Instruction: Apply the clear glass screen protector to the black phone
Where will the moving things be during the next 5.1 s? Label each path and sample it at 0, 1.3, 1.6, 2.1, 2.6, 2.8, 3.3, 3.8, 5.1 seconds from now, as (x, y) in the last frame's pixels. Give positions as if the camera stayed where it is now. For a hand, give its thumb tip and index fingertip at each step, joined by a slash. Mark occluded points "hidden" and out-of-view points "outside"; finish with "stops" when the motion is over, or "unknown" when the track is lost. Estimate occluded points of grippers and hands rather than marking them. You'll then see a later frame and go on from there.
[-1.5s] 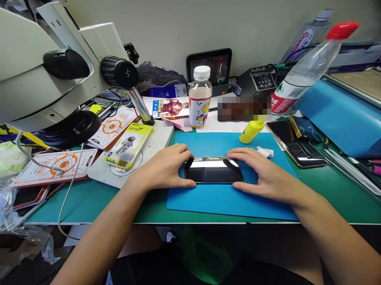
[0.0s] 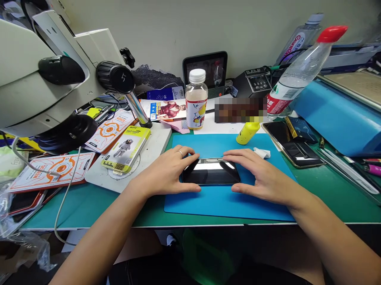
left hand: (201, 191)/(200, 157) (207, 196)/(205, 155) (207, 194)/(207, 157) (204, 191)/(206, 159) (203, 187)/(205, 159) (203, 186)/(205, 160) (203, 186)/(205, 160) (203, 186)/(205, 161) (204, 187)/(207, 163)
right hand: (228, 186)/(221, 160) (219, 190)/(212, 162) (220, 194)/(211, 165) (221, 190)/(212, 163) (220, 185)/(213, 162) (220, 185)/(214, 163) (222, 178)/(217, 162) (226, 172)/(220, 162) (226, 173)/(221, 165)

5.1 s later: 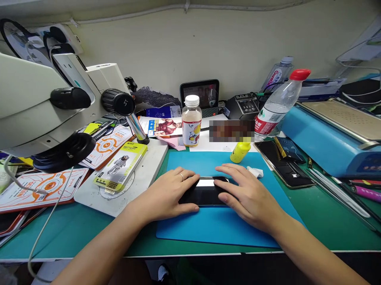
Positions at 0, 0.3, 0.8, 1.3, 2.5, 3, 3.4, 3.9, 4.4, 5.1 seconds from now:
right hand: (219, 193)/(214, 184) (220, 194)/(214, 183) (217, 199)/(211, 185) (221, 190)/(216, 187) (220, 193)/(217, 187) (221, 192)/(216, 187) (223, 193)/(216, 180) (252, 215)/(215, 181) (256, 239)/(214, 191) (251, 237)/(217, 195)

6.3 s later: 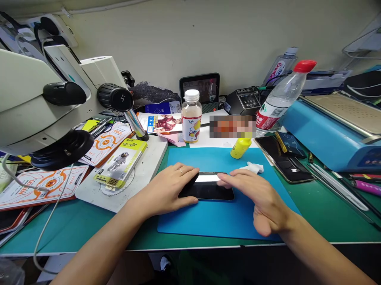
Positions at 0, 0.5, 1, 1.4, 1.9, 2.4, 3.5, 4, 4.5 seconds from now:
left hand: (197, 199)/(201, 174) (202, 206)/(198, 162) (200, 206)/(201, 166) (200, 206)/(204, 171) (202, 205)/(204, 176) (201, 204)/(204, 176) (200, 204)/(203, 176) (199, 202)/(203, 175) (198, 201)/(202, 168)
right hand: (267, 237)/(218, 176) (261, 229)/(222, 170) (269, 240)/(219, 176) (263, 238)/(216, 186) (262, 235)/(218, 187) (261, 233)/(217, 186) (261, 233)/(218, 188) (266, 236)/(218, 193) (263, 238)/(219, 195)

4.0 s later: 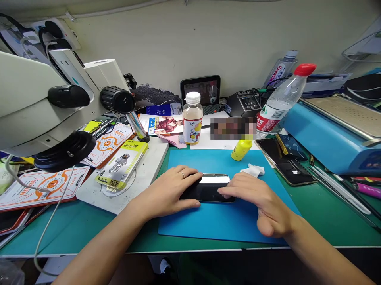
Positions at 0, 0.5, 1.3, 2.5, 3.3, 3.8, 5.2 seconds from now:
small white cleaning wipe: (254, 170) (254, 170) (254, 170) (254, 170) (254, 170) (245, 176) (188, 190)
left hand: (200, 204)/(204, 177) (199, 203)/(203, 170) (199, 202)/(203, 174) (199, 200)/(202, 176) (189, 201)/(193, 173) (187, 199)/(188, 179) (177, 188)/(190, 183)
right hand: (267, 239)/(219, 196) (265, 241)/(220, 197) (255, 244)/(217, 196) (249, 237)/(214, 184) (229, 188)/(222, 191) (246, 173)/(241, 174) (202, 183)/(197, 183)

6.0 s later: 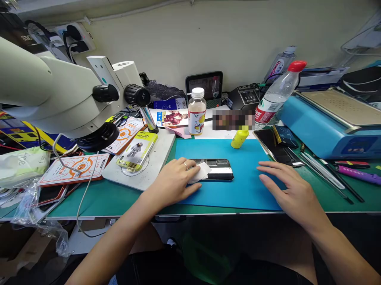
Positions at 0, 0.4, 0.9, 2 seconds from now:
small white cleaning wipe: (201, 171) (205, 172) (206, 162) (198, 162)
left hand: (200, 182)/(198, 170) (199, 169)/(198, 172) (203, 156)/(202, 158) (192, 150)/(196, 152)
right hand: (261, 176)/(255, 171) (208, 182)/(202, 172) (205, 160)/(200, 152) (208, 175)/(205, 175)

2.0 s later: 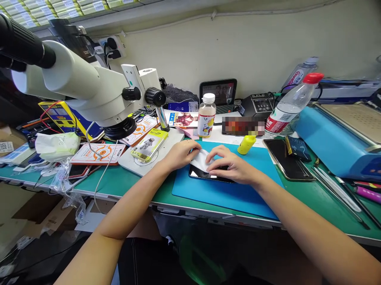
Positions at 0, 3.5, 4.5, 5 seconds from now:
small white cleaning wipe: (201, 161) (231, 174) (191, 161) (192, 162)
left hand: (197, 150)/(201, 153) (254, 207)/(234, 169) (196, 180)/(191, 158) (196, 181)/(191, 159)

